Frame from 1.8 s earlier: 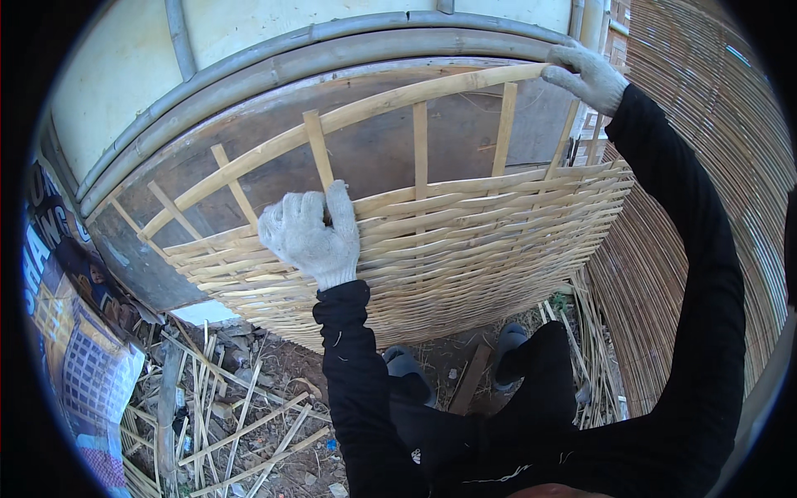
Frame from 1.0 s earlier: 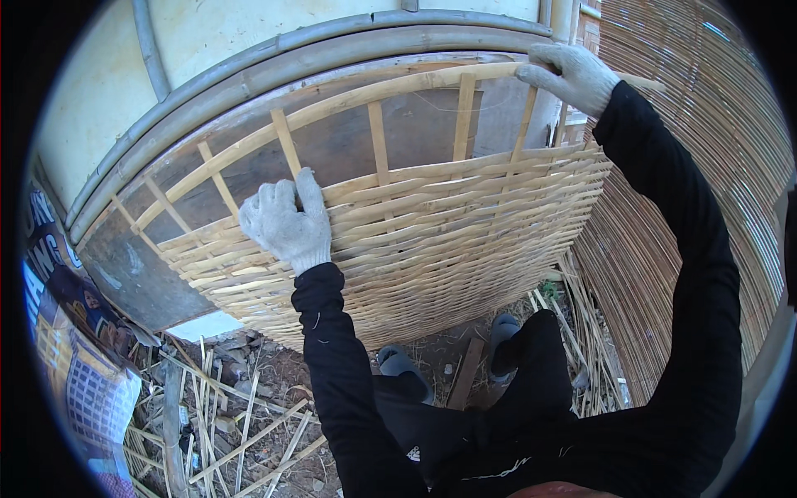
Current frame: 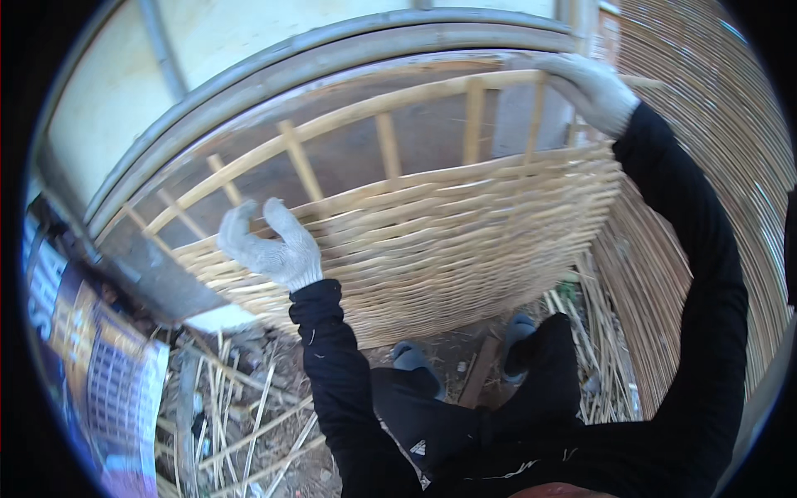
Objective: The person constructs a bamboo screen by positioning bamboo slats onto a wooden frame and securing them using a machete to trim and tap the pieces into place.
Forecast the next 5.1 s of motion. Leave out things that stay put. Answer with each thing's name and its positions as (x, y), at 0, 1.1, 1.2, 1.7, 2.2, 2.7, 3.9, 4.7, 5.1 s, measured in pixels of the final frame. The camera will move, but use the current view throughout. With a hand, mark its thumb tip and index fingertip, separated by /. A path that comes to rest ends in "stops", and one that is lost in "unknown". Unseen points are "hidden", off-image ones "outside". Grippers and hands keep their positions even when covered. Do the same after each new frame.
long thin bamboo slat: (355, 112) (459, 58) (460, 57) (460, 55) (478, 58) (484, 60) (445, 76) (377, 103) (472, 59)
woven bamboo screen panel: (405, 243) (405, 243) (405, 243) (405, 243) (451, 207) (454, 199) (442, 212) (430, 224) (490, 190)
left hand: (260, 189)/(253, 196) (196, 163)/(187, 172) (195, 162)/(188, 172) (510, 102)/(469, 78) (579, 78)/(573, 70) (567, 59)/(567, 50) (548, 59)/(547, 56) (191, 167)/(192, 155) (221, 136)/(209, 137)
right hand: (552, 78)/(538, 61) (589, 50)/(583, 39) (590, 49)/(583, 37) (614, 54)/(608, 45) (627, 65)/(619, 55) (611, 68)/(604, 56) (595, 67)/(588, 54) (598, 74)/(588, 59) (593, 53)/(585, 42)

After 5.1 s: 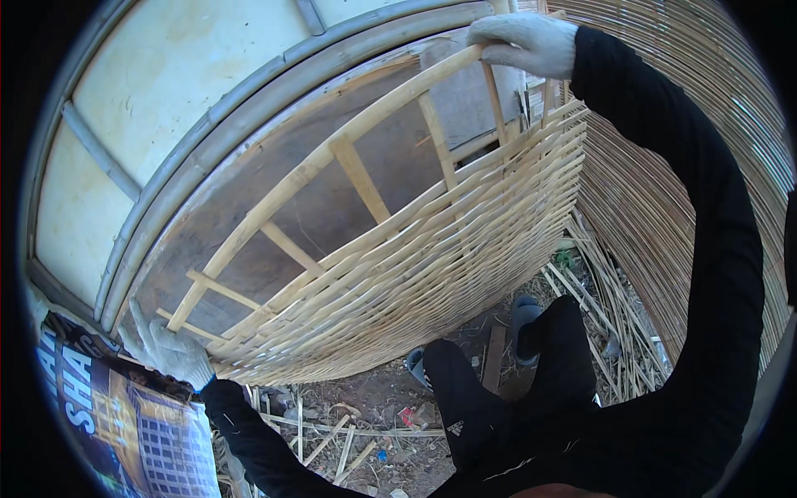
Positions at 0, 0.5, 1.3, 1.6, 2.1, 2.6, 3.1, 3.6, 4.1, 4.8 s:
long thin bamboo slat: (305, 172) (298, 162) (353, 120) (384, 109) (318, 171) (315, 171) (319, 161) (323, 153) stops
woven bamboo screen panel: (405, 268) (398, 258) (440, 262) (440, 262) (406, 311) (435, 293) (425, 269) (430, 253) stops
left hand: (159, 332)/(155, 317) (152, 320)/(147, 304) (399, 138)/(345, 101) (440, 143)/(392, 112) (460, 140)/(443, 144) (532, 124)/(497, 111) (513, 62)/(517, 71) (505, 55)/(517, 73) (509, 53)/(516, 64) (495, 55)/(505, 55)
right hand: (484, 52)/(472, 38) (483, 47)/(473, 35) (509, 55)/(497, 38) (516, 55)/(515, 49) (527, 71)/(514, 50) (527, 67)/(514, 51) (519, 59)/(499, 42) (515, 52)/(507, 39) (519, 50)/(512, 38) (525, 50)/(516, 39)

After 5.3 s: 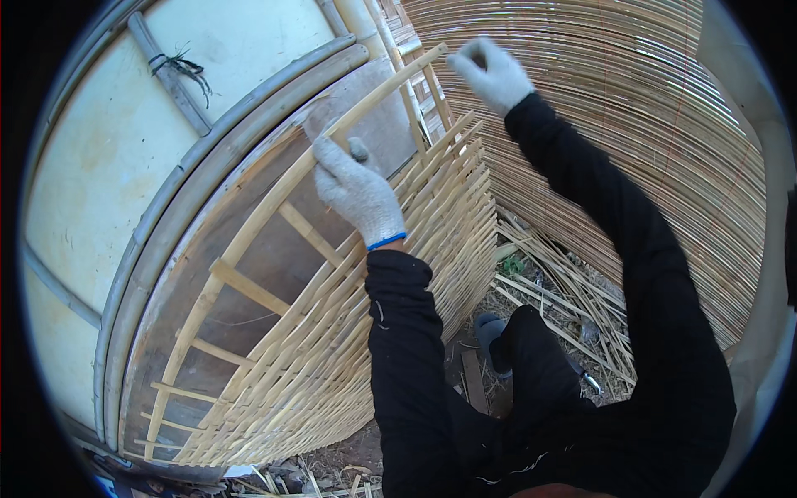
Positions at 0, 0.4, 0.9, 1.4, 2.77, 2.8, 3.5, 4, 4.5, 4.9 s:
long thin bamboo slat: (237, 251) (255, 231) (251, 217) (272, 198) (234, 242) (232, 246) (233, 245) (229, 236) stops
woven bamboo screen panel: (342, 342) (361, 320) (360, 313) (377, 308) (354, 335) (354, 341) (337, 327) (322, 294) (328, 290) (329, 309)
left hand: (313, 141)/(344, 135) (334, 123)/(351, 119) (334, 118)/(353, 116) (354, 106)/(381, 111) (332, 122)/(358, 126) (332, 123)/(358, 127) (326, 126)/(356, 138) (320, 119)/(347, 128) (322, 117)/(350, 130) (321, 122)/(352, 134)
right hand: (445, 60)/(453, 56) (416, 79)/(405, 99) (410, 70)/(405, 95) (424, 67)/(417, 90) (436, 53)/(444, 41) (438, 52)/(449, 41) (423, 55)/(428, 45) (407, 53)/(407, 41) (404, 55)/(405, 48) (414, 58)/(419, 47)

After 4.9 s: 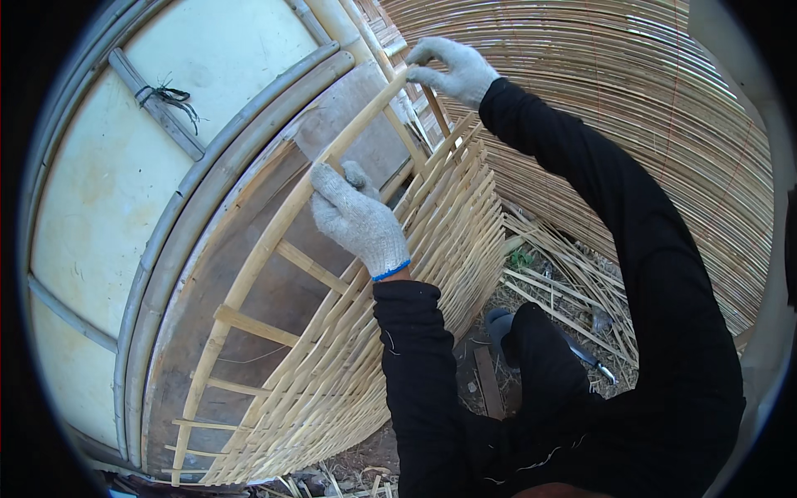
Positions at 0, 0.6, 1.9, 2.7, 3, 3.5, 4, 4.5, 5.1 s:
long thin bamboo slat: (234, 299) (236, 314) (236, 383) (225, 430) (218, 399) (228, 351) stops
woven bamboo screen panel: (346, 361) (350, 387) (351, 441) (316, 480) (314, 448) (333, 394) (316, 391) (314, 401) (322, 408)
left hand: (314, 169)/(350, 177) (314, 186)/(347, 183) outside outside outside (180, 477)/(173, 476) (176, 460)/(169, 461) (181, 458)/(174, 459) (181, 466)/(172, 467)
right hand: (409, 76)/(413, 62) (414, 90)/(413, 69) (333, 224)/(328, 202) (344, 229)/(342, 210) (342, 204)/(331, 191) (329, 199)/(333, 186) (333, 212)/(322, 189) (336, 228)/(322, 211) (334, 229)/(320, 209)

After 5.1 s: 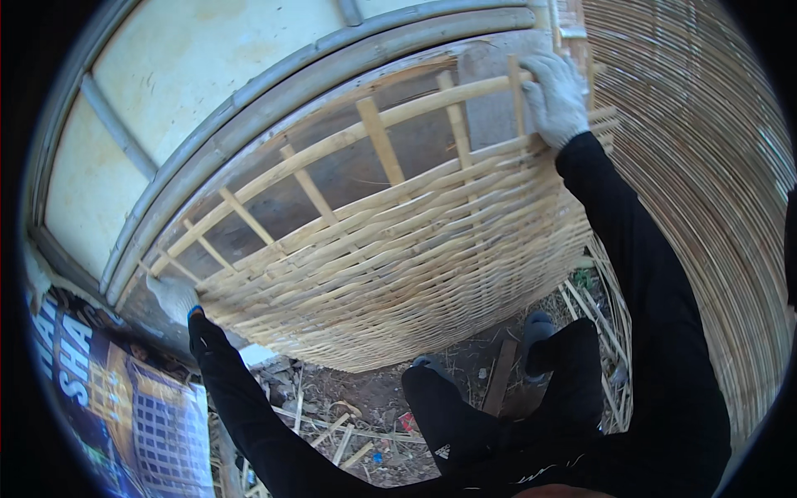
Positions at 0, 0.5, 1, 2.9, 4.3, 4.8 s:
long thin bamboo slat: (334, 143) (411, 77) hidden (320, 178) (230, 239) (264, 217)
woven bamboo screen panel: (398, 255) (493, 211) (485, 220) (392, 294) (295, 404) (296, 382)
machete: (603, 375) (603, 375) (603, 375) (631, 396) (180, 443) (169, 438)
left hand: (163, 276)/(151, 273) (191, 264)/(185, 266) (354, 236)/(351, 231) (156, 318)/(154, 314) (182, 364)/(179, 360) (173, 349)/(172, 344)
right hand: (527, 83)/(525, 62) (629, 130)/(639, 120) (612, 358)/(616, 360) (608, 325)/(612, 332) (173, 386)/(156, 367) (144, 358)/(119, 323)

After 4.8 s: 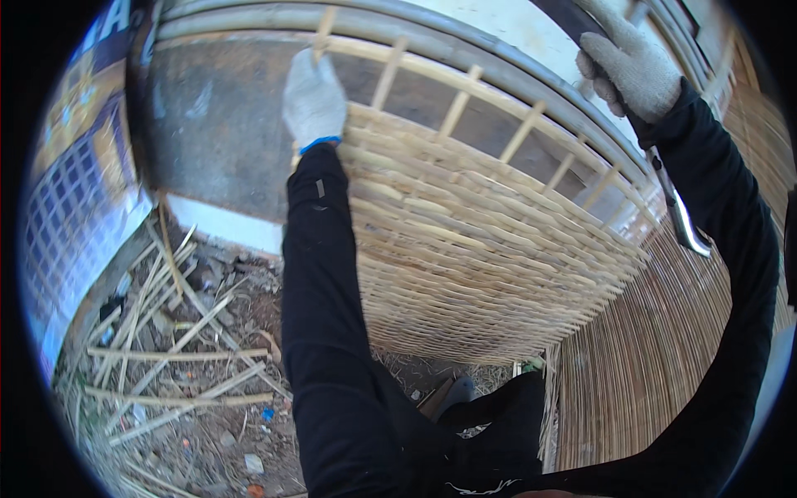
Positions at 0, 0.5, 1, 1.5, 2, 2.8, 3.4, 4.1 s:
long thin bamboo slat: (523, 112) (496, 104) (511, 112) stops
woven bamboo screen panel: (467, 243) (498, 230) (507, 228) (505, 225) (513, 220) (513, 224) (511, 223) (506, 221)
machete: (623, 106) (641, 196) (656, 206) (658, 215) (693, 230) (697, 222) (676, 210) (663, 175)
left hand: (326, 58)/(316, 55) (368, 37)/(349, 33) (391, 31)/(367, 27) (396, 29)/(368, 23) (404, 20)/(374, 19) (413, 27)/(381, 26) (407, 26)/(378, 26) (382, 32)/(360, 33)
right hand: (593, 49)/(576, 3) (658, 205)/(648, 163) (670, 211)/(663, 174) (670, 216)/(665, 190) (699, 222)/(700, 199) (702, 223)/(701, 201) (686, 219)/(683, 191) (665, 183)/(665, 147)

